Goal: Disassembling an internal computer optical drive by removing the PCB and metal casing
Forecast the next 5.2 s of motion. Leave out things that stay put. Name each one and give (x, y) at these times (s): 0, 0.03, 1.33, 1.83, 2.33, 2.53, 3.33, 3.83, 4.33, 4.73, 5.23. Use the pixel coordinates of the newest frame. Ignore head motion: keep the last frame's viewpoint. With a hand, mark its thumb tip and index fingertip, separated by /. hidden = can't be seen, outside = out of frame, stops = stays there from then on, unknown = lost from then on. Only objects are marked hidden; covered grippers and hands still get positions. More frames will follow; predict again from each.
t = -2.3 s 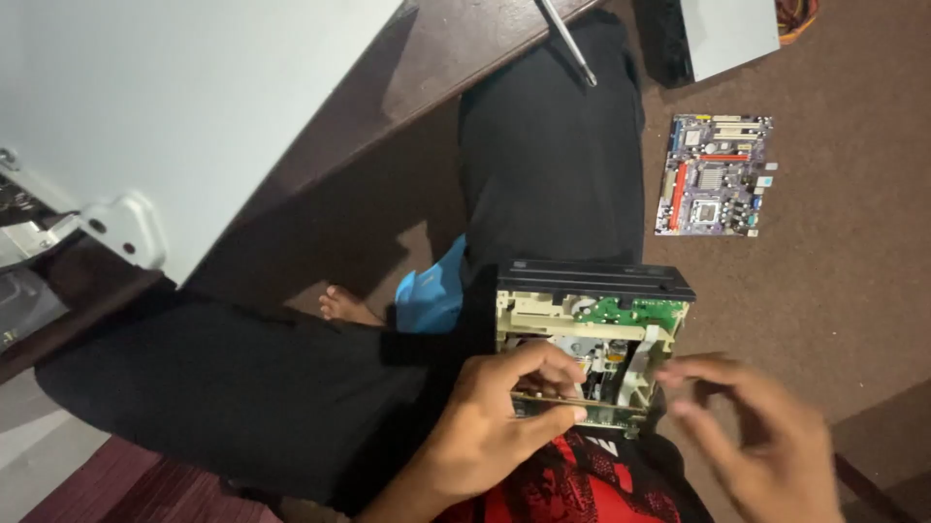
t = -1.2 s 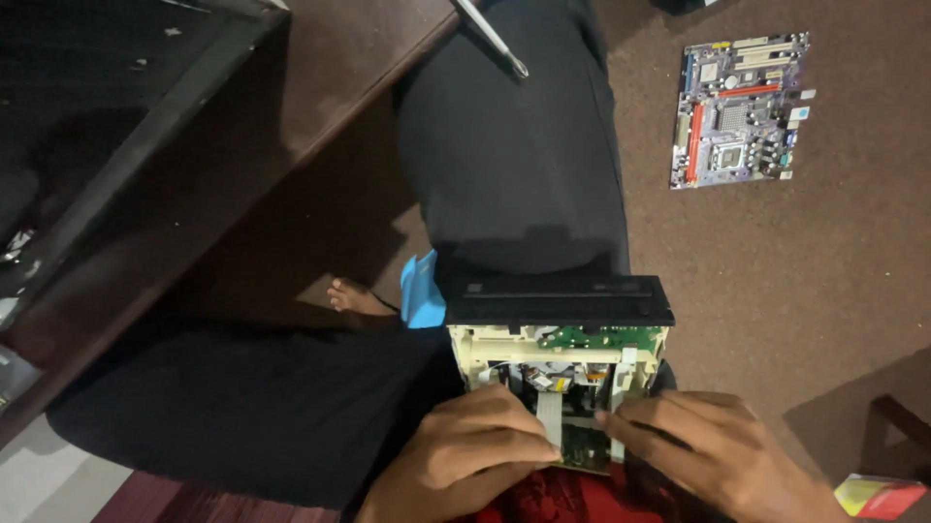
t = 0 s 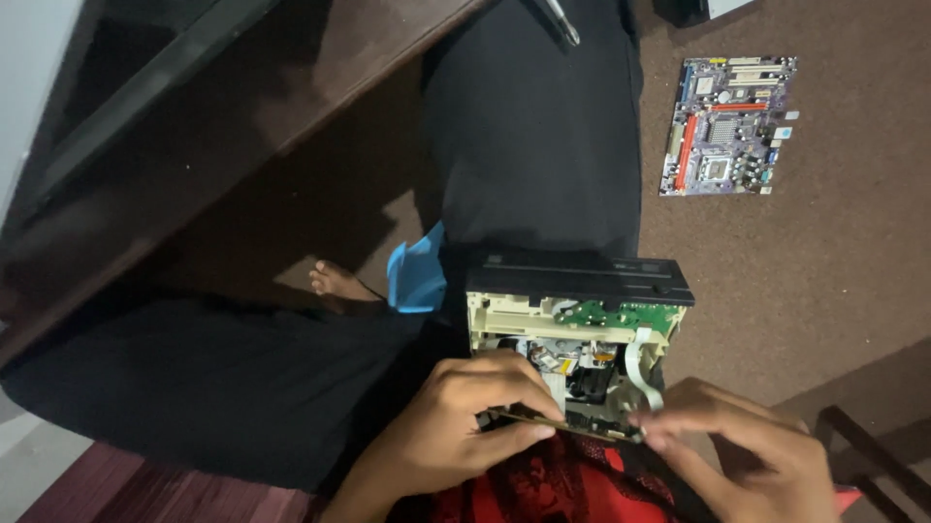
right hand: (645, 445)/(630, 420) (640, 441)/(630, 420) (626, 430)/(622, 421) (625, 433)/(617, 421) (624, 441)/(617, 426) (622, 444)/(613, 427) (631, 435)/(626, 437) (632, 444)/(619, 435) (644, 453)/(660, 418) (645, 448)/(683, 397) (642, 445)/(668, 396)

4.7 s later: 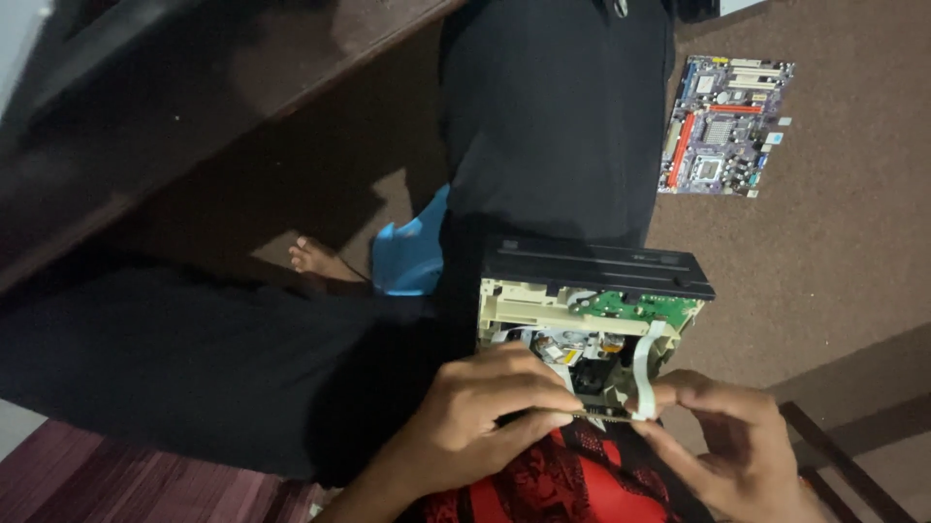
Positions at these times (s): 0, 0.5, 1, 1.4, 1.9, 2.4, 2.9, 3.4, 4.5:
green drive circuit board: (570, 413) (567, 416) (569, 419) (567, 423) (568, 425) (567, 426) stops
white ribbon cable with blue tip: (642, 370) (643, 369) (643, 371) (647, 364) (653, 375) (663, 388) (661, 397) (633, 373) (639, 362)
left hand: (570, 414)/(580, 412) (566, 417)/(575, 414) (566, 419)/(577, 417) (563, 425)/(572, 423) (566, 427)/(576, 424) (568, 425)/(575, 427) (564, 429)/(575, 426) (561, 428)/(568, 427) (560, 422)/(563, 415)
right hand: (642, 440)/(687, 391) (638, 436)/(667, 389) (642, 439)/(663, 413) (658, 422)/(664, 399) (653, 434)/(654, 383) (674, 481)/(687, 442) (658, 456)/(647, 443) (639, 425)/(636, 419) (634, 424)/(646, 409)

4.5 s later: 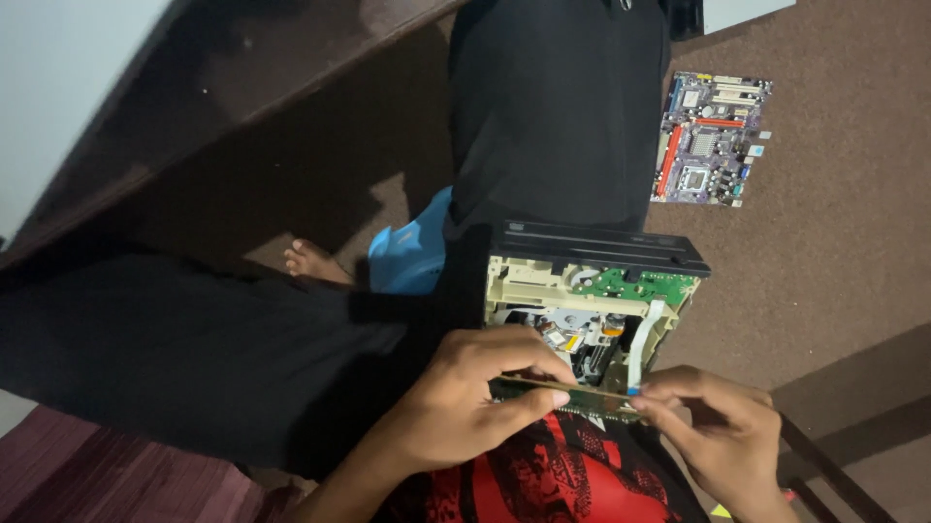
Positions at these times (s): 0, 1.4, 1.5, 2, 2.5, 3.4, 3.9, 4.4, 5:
green drive circuit board: (567, 395) (540, 369) (553, 369) (570, 374) stops
white ribbon cable with blue tip: (637, 349) (650, 362) (648, 377) (651, 386) (657, 384) (655, 380) (653, 378) (650, 376) (657, 375)
left hand: (568, 391)/(569, 388) (537, 402)/(532, 413) (543, 400)/(536, 407) (556, 401)/(547, 405) (557, 396)/(557, 380) (561, 392)/(564, 372) (562, 392)/(538, 434) (560, 397)/(533, 442) (562, 399)/(545, 408)
right hand: (634, 409)/(645, 394) (646, 399)/(650, 352) (647, 397)/(653, 349) (649, 386)/(659, 351) (655, 385)/(670, 331) (654, 380)/(675, 320) (652, 371)/(674, 324) (649, 366)/(680, 344) (664, 361)/(692, 351)

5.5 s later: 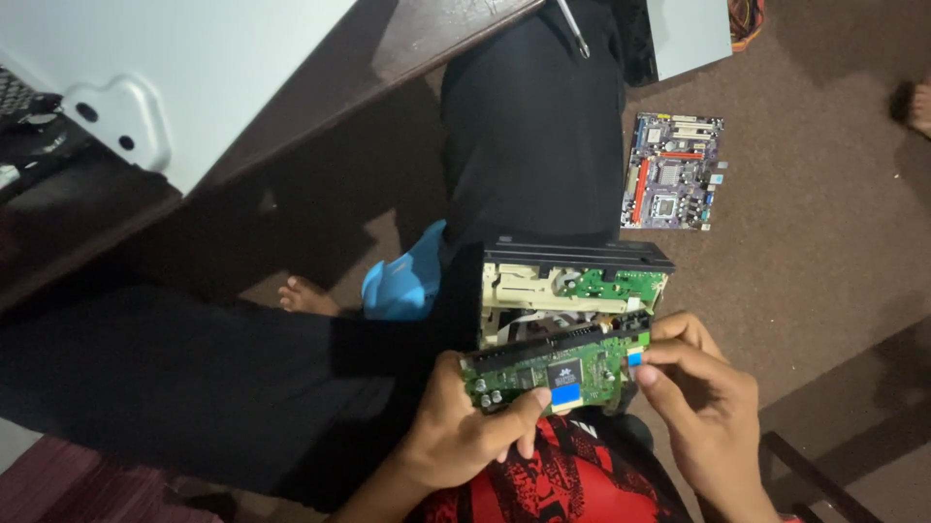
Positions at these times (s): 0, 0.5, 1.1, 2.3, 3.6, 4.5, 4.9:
green drive circuit board: (556, 369) (560, 367) (637, 309) (631, 292) stops
left hand: (543, 398)/(529, 392) (553, 391)/(534, 427) (469, 378)/(483, 356) (513, 350)/(520, 337) (509, 343)/(516, 339) (498, 340)/(505, 346) (501, 340)/(508, 345)
right hand: (636, 367)/(629, 362) (640, 362)/(639, 357) (677, 325)/(696, 309) (671, 311)/(690, 294) (669, 316)/(696, 301) (668, 321)/(699, 299) (666, 323)/(700, 306)

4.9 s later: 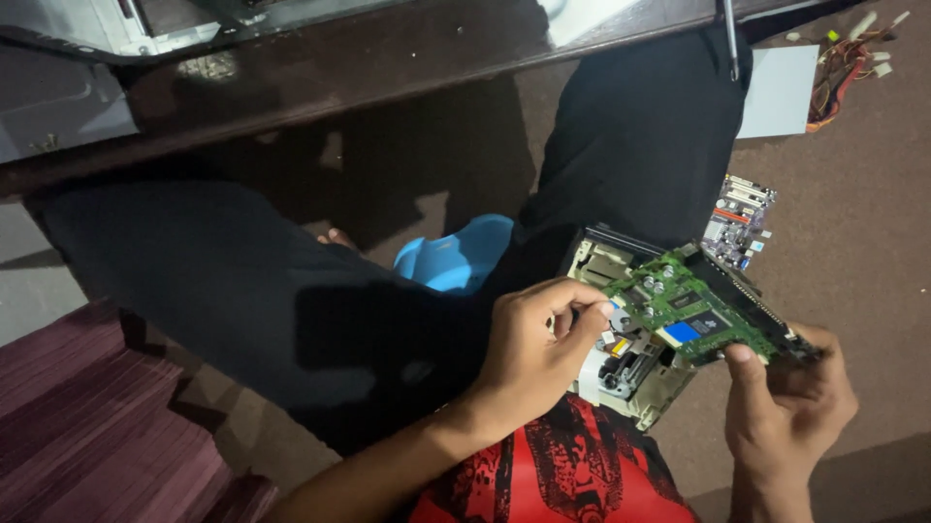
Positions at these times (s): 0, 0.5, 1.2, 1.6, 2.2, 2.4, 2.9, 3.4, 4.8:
green drive circuit board: (706, 308) (707, 311) (705, 328) (656, 408) (636, 378) (636, 393) (644, 383) (642, 424) (644, 450)
left hand: (607, 309)/(610, 317) (609, 320)/(605, 323) (573, 339)/(565, 323) (564, 400)/(573, 410) (604, 397)/(588, 411) (614, 406)/(606, 418) (626, 376)/(610, 379) (603, 388)/(603, 412) (598, 447)/(608, 454)
right hand: (740, 343)/(776, 335) (746, 345)/(774, 327) (739, 357)/(775, 341) (678, 416)/(682, 399) (660, 401)/(677, 383) (664, 413)/(669, 392) (700, 446)/(711, 443) (584, 406)/(607, 442) (612, 390)/(638, 360)

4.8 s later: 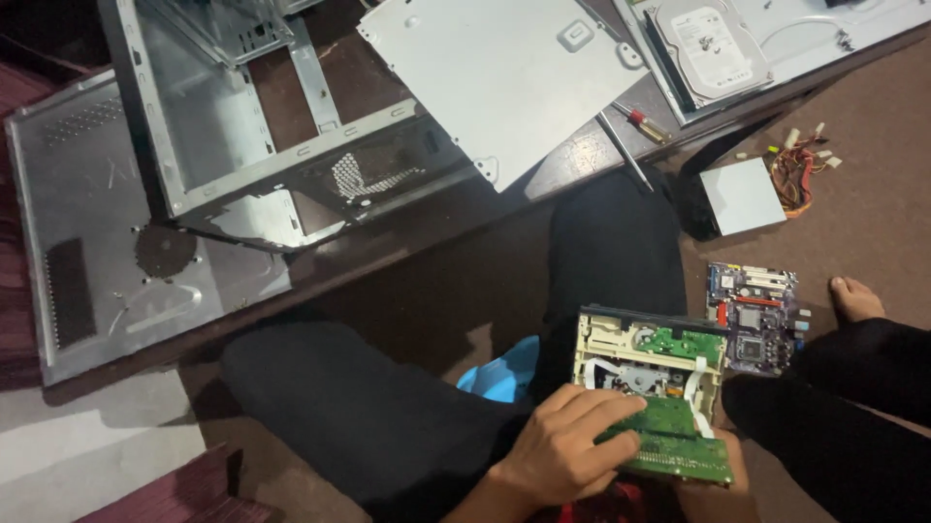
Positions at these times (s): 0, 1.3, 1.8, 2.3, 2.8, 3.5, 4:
green drive circuit board: (655, 437) (656, 438) (663, 435) (657, 444) (653, 454) (640, 430) (662, 418)
left hand: (620, 444)/(627, 445) (661, 471)/(636, 437) (667, 474)/(636, 440) (654, 471)/(637, 441) (633, 460)/(637, 457) (625, 432)/(641, 435) (662, 430)/(652, 418)
right hand: (673, 464)/(691, 430) (655, 463)/(658, 457) (653, 459)/(645, 444) (651, 457)/(644, 438) (647, 454)/(643, 457) (647, 503)/(618, 485) (712, 473)/(724, 432)

